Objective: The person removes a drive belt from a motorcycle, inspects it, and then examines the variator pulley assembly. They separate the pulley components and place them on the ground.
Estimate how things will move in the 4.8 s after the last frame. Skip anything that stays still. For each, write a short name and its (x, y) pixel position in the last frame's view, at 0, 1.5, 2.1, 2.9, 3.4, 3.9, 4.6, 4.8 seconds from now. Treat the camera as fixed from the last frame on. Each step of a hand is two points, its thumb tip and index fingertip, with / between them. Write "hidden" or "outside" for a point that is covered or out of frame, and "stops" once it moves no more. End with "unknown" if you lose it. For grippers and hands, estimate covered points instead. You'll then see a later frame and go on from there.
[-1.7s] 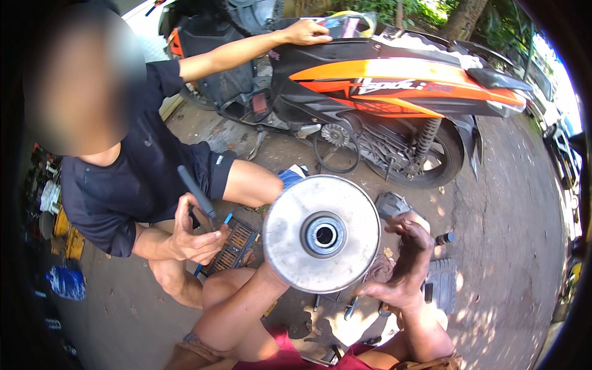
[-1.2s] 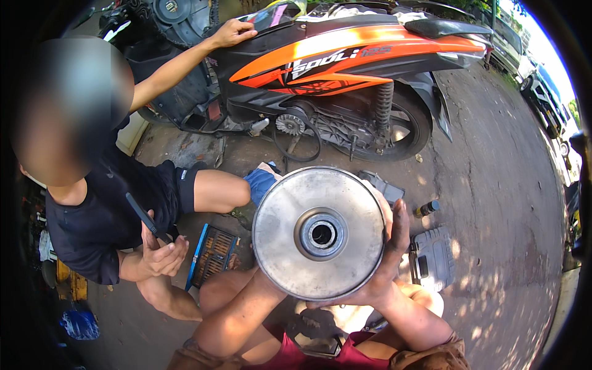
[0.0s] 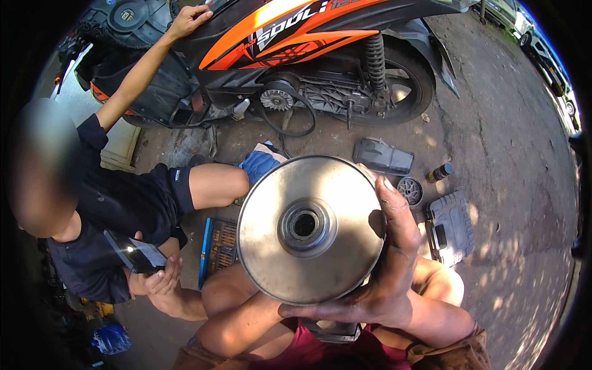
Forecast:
steel pulley and clutch assembly with orange plate: (311, 229) (275, 217) (271, 218) (267, 224) (271, 234) (270, 246) (276, 241) (300, 233)
right hand: (292, 307)/(393, 180) (291, 285)/(300, 208) (298, 290)/(313, 228) (305, 310)/(301, 235) (307, 286)/(325, 197) (307, 287)/(327, 210) (308, 323)/(340, 190) (318, 319)/(355, 167)

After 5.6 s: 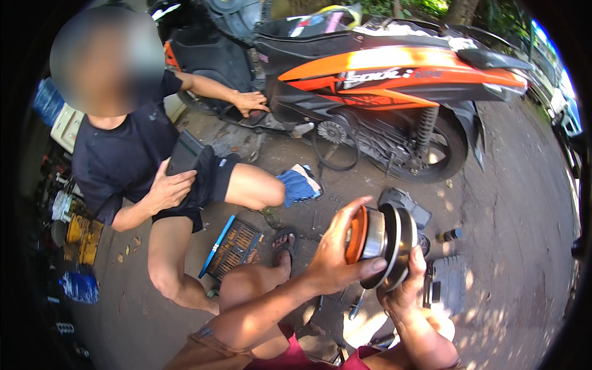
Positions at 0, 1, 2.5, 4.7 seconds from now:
steel pulley and clutch assembly with orange plate: (380, 243) (365, 249) (361, 260) (379, 246)
left hand: (381, 265)/(363, 201) (338, 199)/(370, 213) (326, 212)/(357, 211) (358, 221)/(362, 207)
right hand: (416, 250)/(393, 221) (401, 241)/(379, 213) (408, 275)/(374, 212) (415, 221)/(384, 221)

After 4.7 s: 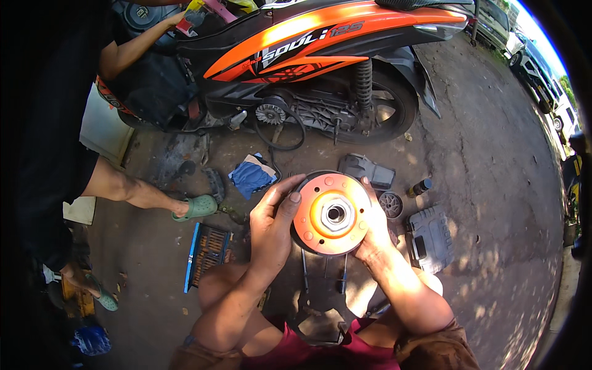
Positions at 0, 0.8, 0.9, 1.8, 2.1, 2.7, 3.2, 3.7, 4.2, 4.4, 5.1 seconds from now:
steel pulley and clutch assembly with orange plate: (331, 214) (330, 213) (330, 214) (308, 196) (315, 199) (308, 197) (306, 204) (284, 212) (266, 201) (270, 204) (213, 176)
left hand: (296, 194)/(300, 178) (301, 190)/(303, 183) (302, 189)/(303, 183) (275, 175)/(306, 172) (273, 177)/(303, 173) (264, 178)/(294, 175) (259, 172)/(292, 172) (253, 188)/(278, 168) (212, 181)/(244, 153) (220, 183)/(248, 155) (199, 180)/(215, 164)
right hand: (367, 179)/(333, 186) (364, 177)/(334, 185) (364, 177)/(334, 185) (311, 251)/(351, 153) (328, 228)/(354, 150) (320, 223)/(343, 151) (304, 257)/(346, 149) (293, 274)/(329, 161) (280, 262)/(309, 183) (280, 269)/(311, 184) (249, 279)/(243, 233)

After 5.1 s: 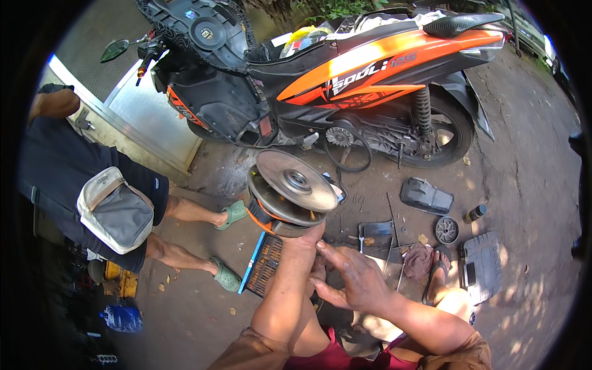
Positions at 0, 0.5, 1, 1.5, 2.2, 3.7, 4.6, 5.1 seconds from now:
steel pulley and clutch assembly with orange plate: (289, 192) (224, 212) (236, 218) (254, 202) (282, 193) (275, 194) (265, 205) (270, 239)
slotted metal clutch bell: (446, 229) (446, 229) (444, 231) (448, 235) (439, 218) (448, 198) (412, 249) (435, 235)
left hand: (275, 194)/(291, 182) (234, 208)/(248, 193) (251, 212)/(270, 198) (250, 199)/(268, 180) (268, 193)/(282, 179) (265, 193)/(278, 181) (255, 204)/(271, 190) (250, 227)/(270, 212)
right hand: (313, 283)/(317, 242) (417, 243)/(428, 238) (444, 238)/(448, 237) (478, 229)/(462, 224) (488, 217)/(464, 197) (484, 192)/(471, 195) (412, 272)/(419, 258) (430, 254)/(435, 248)

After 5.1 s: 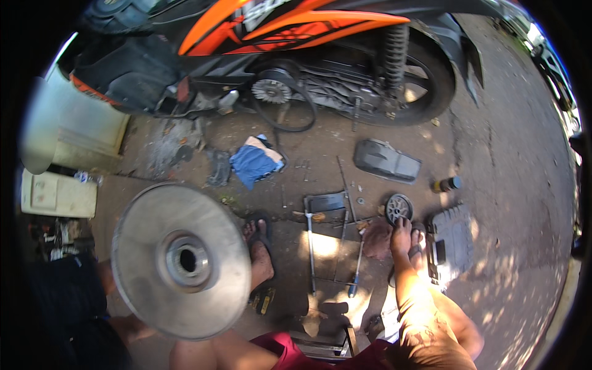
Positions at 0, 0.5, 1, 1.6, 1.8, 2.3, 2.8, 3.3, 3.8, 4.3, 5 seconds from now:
steel pulley and clutch assembly with orange plate: (181, 261) (162, 298) outside hidden hidden outside outside (282, 369) outside (353, 365) (374, 276)
reddish-brown rag: (376, 240) (376, 240) (376, 240) (376, 240) (376, 240) (376, 240) (374, 257) (381, 265) (373, 257) (379, 255) (379, 255)
left hand: (155, 249)/(173, 225) (164, 231)/(190, 200) (204, 260)/(249, 268) outside outside outside/(258, 352) (247, 343)/(273, 334) (263, 344)/(290, 340) (277, 333)/(309, 336) (291, 308)/(318, 298) (369, 267)/(361, 272)
right hand: (393, 227)/(398, 219) (390, 260)/(397, 255) outside/(377, 342) outside outside outside (380, 263)/(391, 261) (372, 271)/(380, 273) (366, 282)/(376, 279) (337, 361)/(364, 314) (383, 266)/(384, 269)

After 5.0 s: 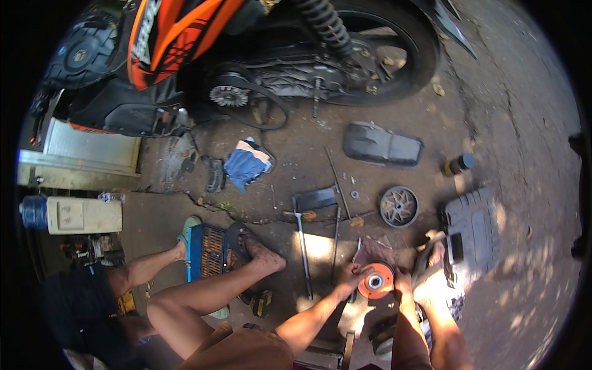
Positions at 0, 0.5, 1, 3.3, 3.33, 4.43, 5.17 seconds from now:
steel pulley and clutch assembly with orange plate: (375, 280) (384, 275) (390, 266) (393, 272) stops
left hand: (371, 269)/(363, 274) (390, 272)/(380, 257) (389, 257)/(381, 251) (117, 235)/(112, 199) (143, 251)/(138, 216) (144, 259)/(139, 236) (259, 350)/(256, 345)
right hand: (394, 266)/(396, 268) (408, 262)/(421, 255) (389, 258)/(406, 247) (379, 306)/(383, 288) (378, 308)/(387, 289) (335, 338)/(336, 331) (347, 326)/(354, 318)

